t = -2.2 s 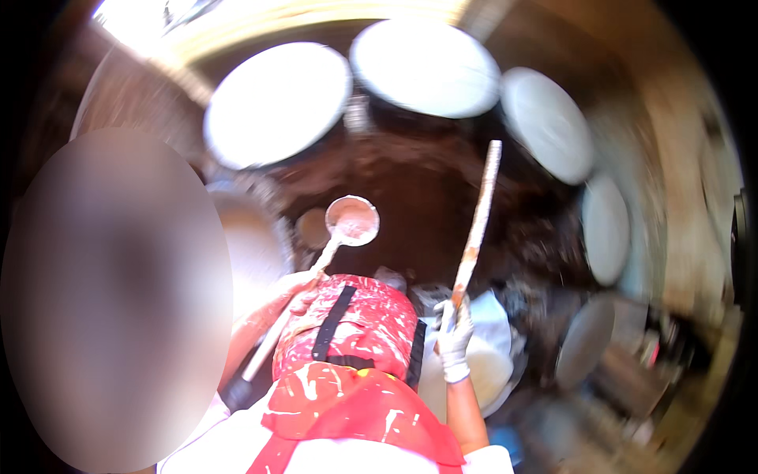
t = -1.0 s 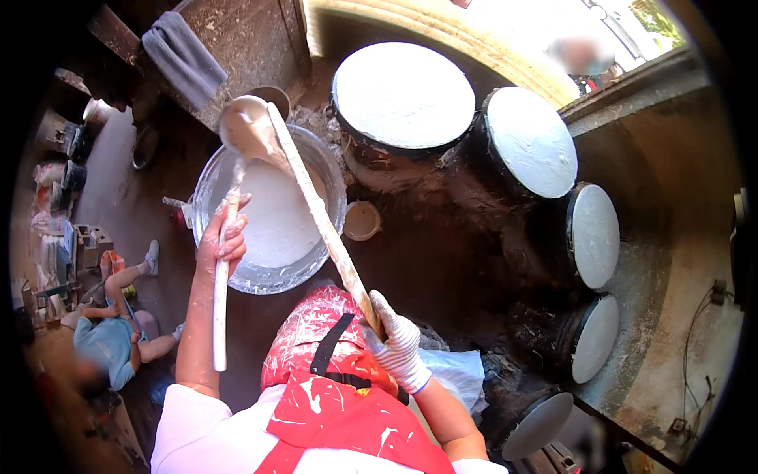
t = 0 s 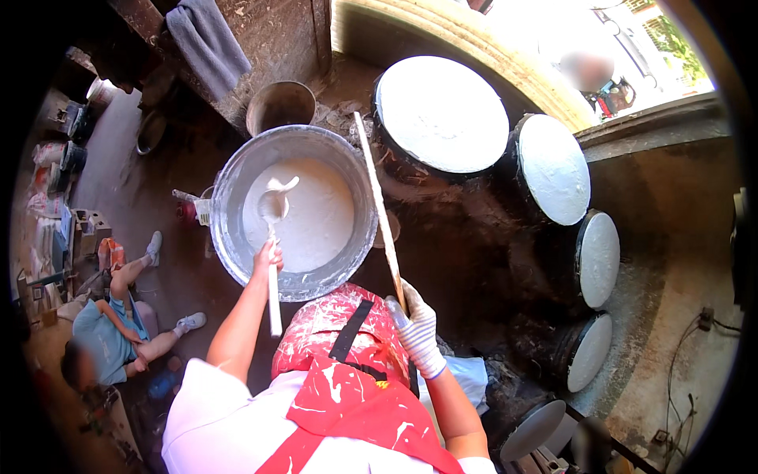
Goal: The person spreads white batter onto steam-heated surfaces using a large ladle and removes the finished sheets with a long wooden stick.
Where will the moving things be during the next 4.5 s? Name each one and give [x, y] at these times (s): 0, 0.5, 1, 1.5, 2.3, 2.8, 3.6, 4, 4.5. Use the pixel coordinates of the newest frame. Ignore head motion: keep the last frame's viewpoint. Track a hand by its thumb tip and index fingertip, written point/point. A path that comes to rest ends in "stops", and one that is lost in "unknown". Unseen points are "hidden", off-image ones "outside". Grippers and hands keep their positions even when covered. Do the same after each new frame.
long-handled ladle: [271, 241] [293, 249] [504, 357] outside [525, 468] [539, 458] [551, 442] [555, 432] [557, 429]
long flat wooden stick: [381, 216] [399, 247] [501, 394] outside outside [508, 473] [531, 455] [520, 459] outside
left hand: [267, 238]/[276, 239] [289, 256]/[298, 258] [497, 365]/[487, 365] outside [523, 470]/[526, 470] [538, 459]/[541, 458] [550, 443]/[553, 438] [554, 435]/[557, 429] [554, 433]/[559, 425]
right hand: [392, 304]/[403, 282] [400, 333]/[412, 313] [470, 441]/[481, 430] outside [488, 468]/[485, 472] [511, 461]/[503, 465] [523, 450]/[519, 455] [512, 455]/[508, 457] outside

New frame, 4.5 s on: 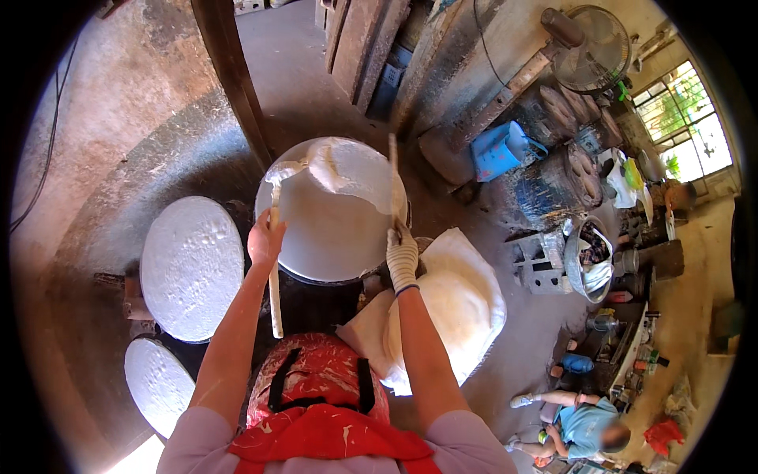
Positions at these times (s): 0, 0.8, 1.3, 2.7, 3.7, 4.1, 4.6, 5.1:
long-handled ladle: [275, 217] [252, 246] [237, 263] [250, 302] [232, 332] [238, 335] [269, 336] [287, 339]
long flat wooden stick: [394, 192] [322, 213] [348, 191] [347, 248] [311, 304] [356, 294] [370, 278] [341, 293]
left hand: [282, 223]/[271, 212] [253, 244]/[261, 249] [239, 263]/[249, 263] [248, 303]/[258, 304] [225, 337]/[243, 331] [231, 343]/[251, 335] [263, 347]/[280, 335] [285, 354]/[298, 341]
right hand: [386, 231]/[393, 219] [360, 242]/[358, 231] [379, 228]/[376, 218] [402, 263]/[396, 253] [312, 324]/[304, 319] [352, 330]/[343, 333] [394, 311]/[386, 324] [380, 325]/[381, 334]

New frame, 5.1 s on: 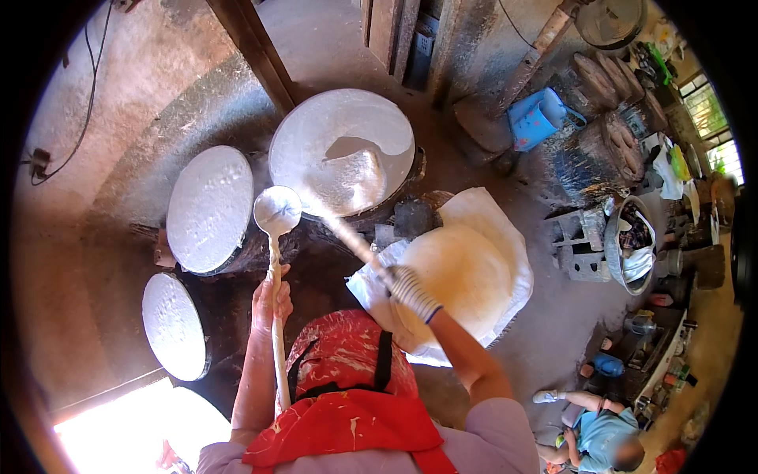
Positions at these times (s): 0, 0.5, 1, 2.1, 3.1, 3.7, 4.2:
long-handled ladle: [275, 263] [277, 260] [281, 264] [277, 272] [267, 267] [279, 224] [292, 203]
long flat wooden stick: [347, 235] [365, 230] [417, 177] [416, 146] [351, 172] [370, 165] [380, 208]
left hand: [268, 277]/[287, 269] [272, 275]/[290, 267] [274, 277]/[293, 270] [269, 287]/[290, 278] [254, 285]/[279, 277] [268, 228]/[292, 228] [297, 189]/[304, 204]
right hand: [382, 271]/[386, 284] [404, 265]/[406, 281] [448, 205]/[445, 227] [436, 193]/[438, 184] [372, 218]/[376, 204] [406, 202]/[403, 190] [404, 234]/[399, 233]

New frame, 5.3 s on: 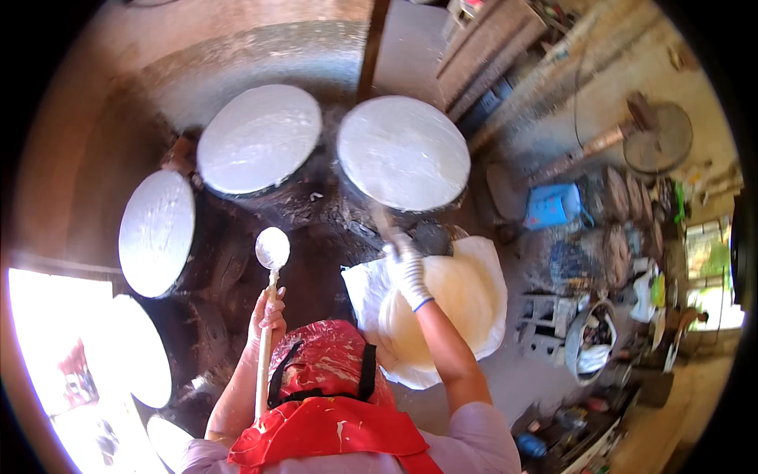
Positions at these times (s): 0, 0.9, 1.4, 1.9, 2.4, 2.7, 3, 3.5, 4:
long-handled ladle: [271, 294] [287, 429] [289, 440] [277, 442] [269, 426] [275, 417] [277, 420] [284, 424] [278, 458]
long flat wooden stick: [386, 230] outside outside [147, 453] [471, 311] [449, 320] [455, 292] [462, 289] [336, 343]
thin round white sheet: [169, 441] [169, 441] [195, 459] [165, 466] [387, 336] [383, 328] [390, 337] [394, 324] [384, 365]
left hand: [263, 293]/[282, 290] [284, 429]/[289, 422] [286, 441]/[289, 434] [272, 444]/[276, 436] [264, 427]/[273, 420] [267, 421]/[279, 412] [269, 424]/[281, 414] [277, 427]/[289, 418] [278, 461]/[282, 451]
right hand: [392, 247]/[398, 231] [224, 468]/[211, 462] [198, 471]/[192, 466] [179, 470]/[188, 466] [441, 339]/[440, 340] [435, 328]/[439, 334] [433, 338]/[434, 339] [449, 322]/[452, 323] [349, 375]/[346, 371]

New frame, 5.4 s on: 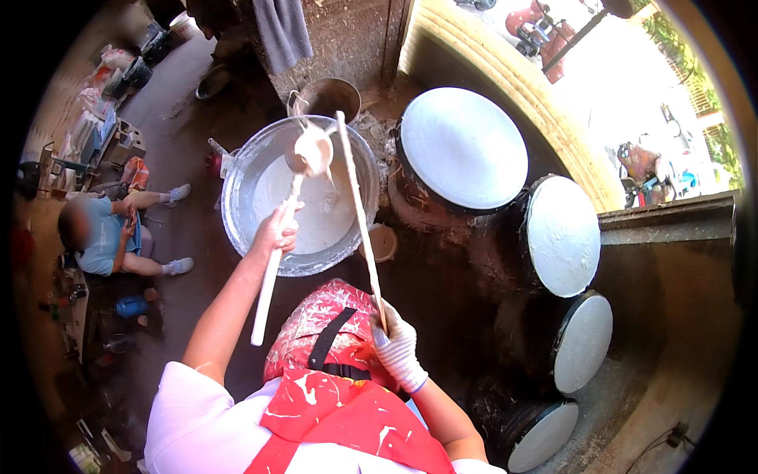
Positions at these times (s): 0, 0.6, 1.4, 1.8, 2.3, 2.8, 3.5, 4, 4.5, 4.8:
long-handled ladle: [290, 211] [276, 229] [465, 188] [489, 181] [489, 154] [478, 132] [453, 128] [441, 127] [428, 130] [421, 131]
long flat wooden stick: [361, 222] [311, 236] [505, 228] [506, 222] [495, 218] [491, 169] [475, 144] [485, 154] [501, 162] [460, 149]
left hand: [281, 203]/[300, 207] [271, 227]/[285, 231] [466, 184]/[473, 187] [500, 183]/[500, 177] [484, 169]/[493, 149] [473, 145]/[479, 126] [453, 139]/[454, 120] [441, 138]/[439, 119] [433, 138]/[429, 122] [430, 134]/[426, 128]
right hand: [370, 319]/[377, 297] [345, 315]/[351, 290] [490, 309]/[505, 289] [486, 274]/[503, 259] [459, 266]/[475, 261] [457, 188]/[473, 189] [455, 170]/[470, 169] [464, 186]/[476, 184] [475, 191]/[483, 189] [459, 190]/[463, 184]

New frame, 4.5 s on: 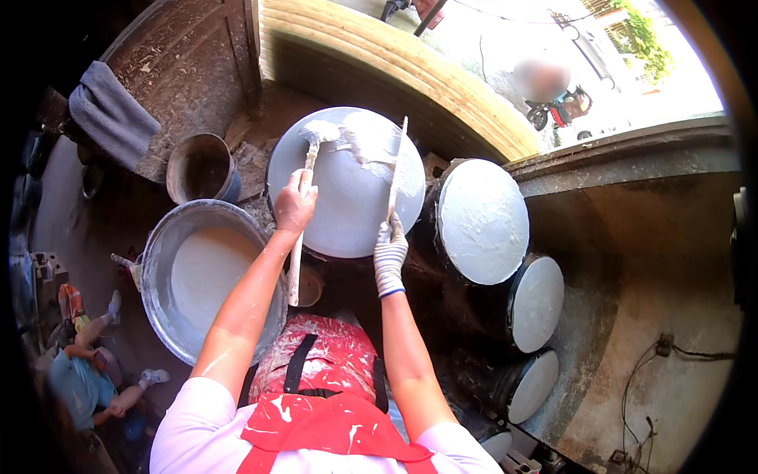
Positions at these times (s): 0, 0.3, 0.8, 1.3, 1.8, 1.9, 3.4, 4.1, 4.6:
long-handled ladle: [306, 181] [299, 187] [281, 204] [270, 222] [267, 232] [266, 234] [264, 253] [275, 273] [208, 318]
long flat wooden stick: [396, 178] [347, 181] [342, 181] [337, 190] [339, 197] [357, 161] [349, 193] [381, 223] [293, 238]
left hand: [314, 188]/[304, 171] [309, 188]/[303, 179] [281, 199]/[287, 200] [269, 218]/[275, 216] [265, 230]/[272, 228] [265, 232]/[272, 229] [262, 249]/[269, 248] [270, 275]/[284, 262] [206, 324]/[218, 312]
right hand: [377, 224]/[385, 213] [361, 228]/[363, 216] [373, 227]/[371, 214] [382, 223]/[376, 215] [395, 220]/[386, 211] [399, 201]/[392, 191] [413, 205]/[404, 197] [399, 283]/[402, 262] [291, 278]/[283, 279]

